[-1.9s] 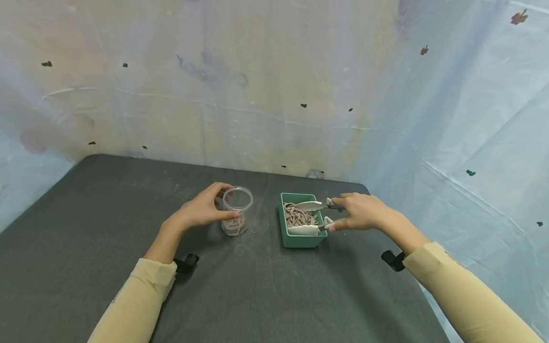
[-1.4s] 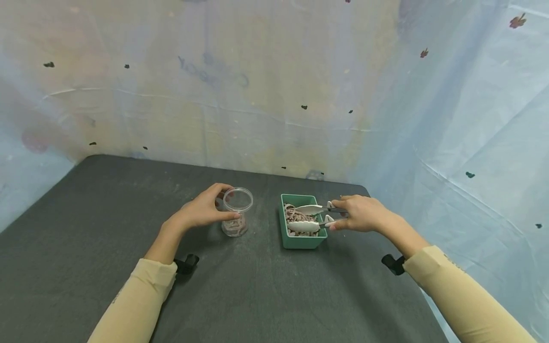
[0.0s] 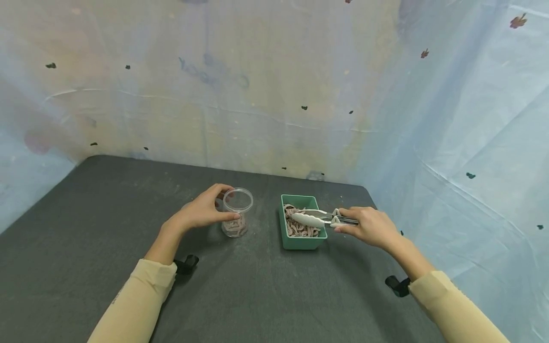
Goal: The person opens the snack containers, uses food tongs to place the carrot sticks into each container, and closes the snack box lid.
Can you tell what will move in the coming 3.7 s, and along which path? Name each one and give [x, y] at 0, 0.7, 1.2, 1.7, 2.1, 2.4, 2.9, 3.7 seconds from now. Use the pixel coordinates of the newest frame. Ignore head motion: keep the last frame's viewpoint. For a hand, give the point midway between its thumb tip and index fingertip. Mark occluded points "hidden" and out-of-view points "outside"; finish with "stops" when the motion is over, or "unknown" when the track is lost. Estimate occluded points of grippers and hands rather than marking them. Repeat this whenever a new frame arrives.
white-tipped food tongs: [325, 218] [327, 220] [329, 219] [329, 216] [328, 212] [326, 209] [320, 204] [302, 194]
bunch of pinkish-brown sticks: hidden [293, 209] [295, 207] [295, 202] [293, 198] [291, 195] [284, 189] [265, 181]
right hand: [335, 221] [338, 224] [340, 225] [341, 222] [340, 219] [338, 217] [331, 211] [313, 202]

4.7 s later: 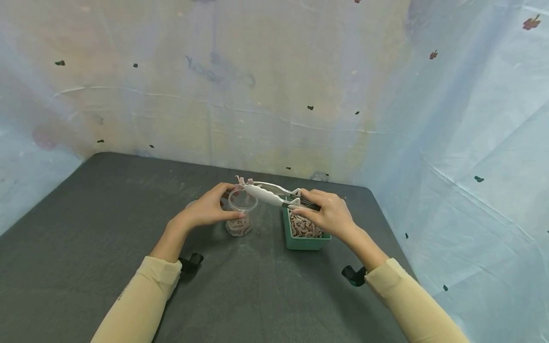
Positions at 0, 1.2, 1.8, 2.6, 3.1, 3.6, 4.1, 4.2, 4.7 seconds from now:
white-tipped food tongs: [282, 196] [276, 199] [286, 198] [319, 206] [331, 213] [335, 218] [332, 221] [332, 220] [327, 219]
right hand: [294, 203] [287, 206] [298, 205] [330, 213] [342, 219] [344, 221] [340, 221] [338, 220] [333, 218]

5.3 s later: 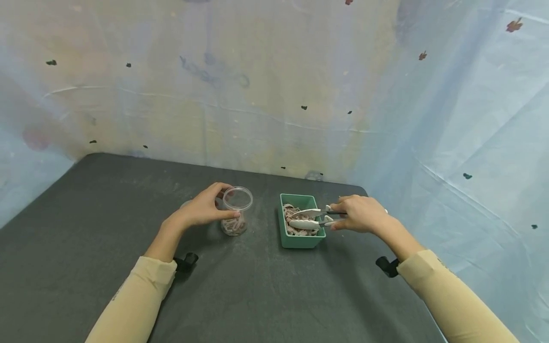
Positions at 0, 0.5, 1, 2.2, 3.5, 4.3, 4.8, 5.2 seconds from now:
white-tipped food tongs: [322, 218] [322, 219] [324, 220] [325, 221] [324, 208] [308, 200] [293, 197] [282, 196]
bunch of pinkish-brown sticks: hidden hidden hidden [291, 213] [291, 192] [273, 186] [256, 184] [243, 183]
right hand: [328, 219] [330, 221] [331, 223] [334, 227] [332, 218] [313, 210] [300, 206] [288, 204]

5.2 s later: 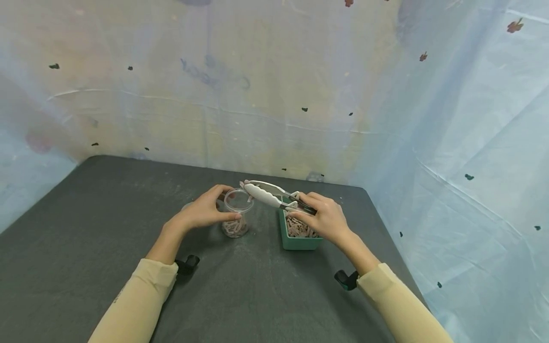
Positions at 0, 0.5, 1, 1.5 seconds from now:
white-tipped food tongs: [282, 197] [271, 194] [267, 199] [268, 199]
bunch of pinkish-brown sticks: [244, 185] [233, 183] [229, 190] hidden
right hand: [288, 205] [281, 203] [276, 206] [276, 207]

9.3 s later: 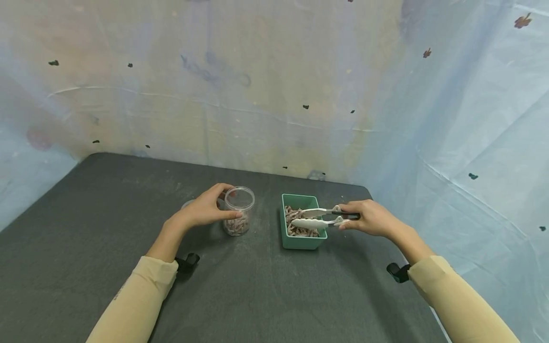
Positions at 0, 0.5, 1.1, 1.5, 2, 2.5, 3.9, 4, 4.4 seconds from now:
white-tipped food tongs: [328, 218] [331, 215] [331, 208] [328, 205] [317, 198] [303, 193] [273, 194] stops
bunch of pinkish-brown sticks: [296, 215] [297, 212] [297, 205] [294, 200] [283, 194] [267, 189] [235, 193] [234, 196] hidden
right hand: [336, 218] [340, 215] [341, 209] [339, 206] [329, 201] [314, 194] [283, 195] stops

